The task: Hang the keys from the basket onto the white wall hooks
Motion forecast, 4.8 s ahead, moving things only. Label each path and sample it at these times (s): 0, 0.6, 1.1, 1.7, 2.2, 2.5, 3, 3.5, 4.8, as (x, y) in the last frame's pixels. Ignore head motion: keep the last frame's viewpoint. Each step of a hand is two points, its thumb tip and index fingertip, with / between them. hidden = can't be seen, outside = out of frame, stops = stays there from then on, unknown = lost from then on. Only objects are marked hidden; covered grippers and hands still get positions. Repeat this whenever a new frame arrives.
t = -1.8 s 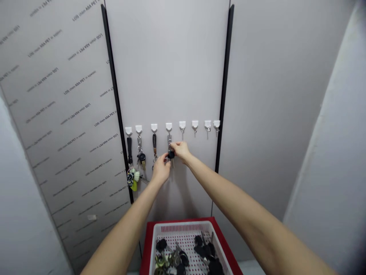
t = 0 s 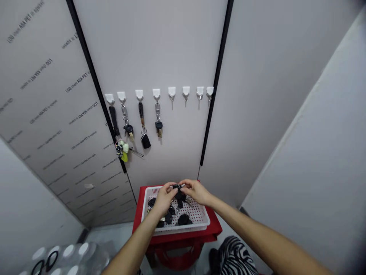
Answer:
small bunch of black-headed keys: (178, 190) (168, 185) (172, 173) (175, 127) (172, 115) stops
bunch of keys with round black heads: (171, 211) (171, 211) (171, 211) (171, 211) (171, 211) (171, 211) (171, 212) (168, 197) (186, 113)
left hand: (178, 188)/(177, 184) (165, 181)/(167, 177) (171, 167)/(176, 165) (168, 124)/(169, 119) (168, 128)/(171, 121) (166, 184)/(169, 178) (169, 210)/(171, 210) (168, 189)/(168, 191) (172, 154)/(177, 149)
right hand: (182, 190)/(178, 187) (182, 183)/(180, 187) (176, 171)/(174, 171) (177, 118)/(178, 121) (175, 105)/(174, 107) (183, 177)/(180, 176) (182, 199)/(180, 198) (182, 195)/(179, 197) (190, 125)/(189, 123)

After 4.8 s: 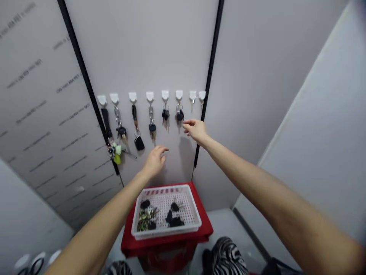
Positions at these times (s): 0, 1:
left hand: (164, 157)/(169, 152) (165, 218)/(168, 209)
right hand: (182, 129)/(181, 128) (177, 212)/(173, 209)

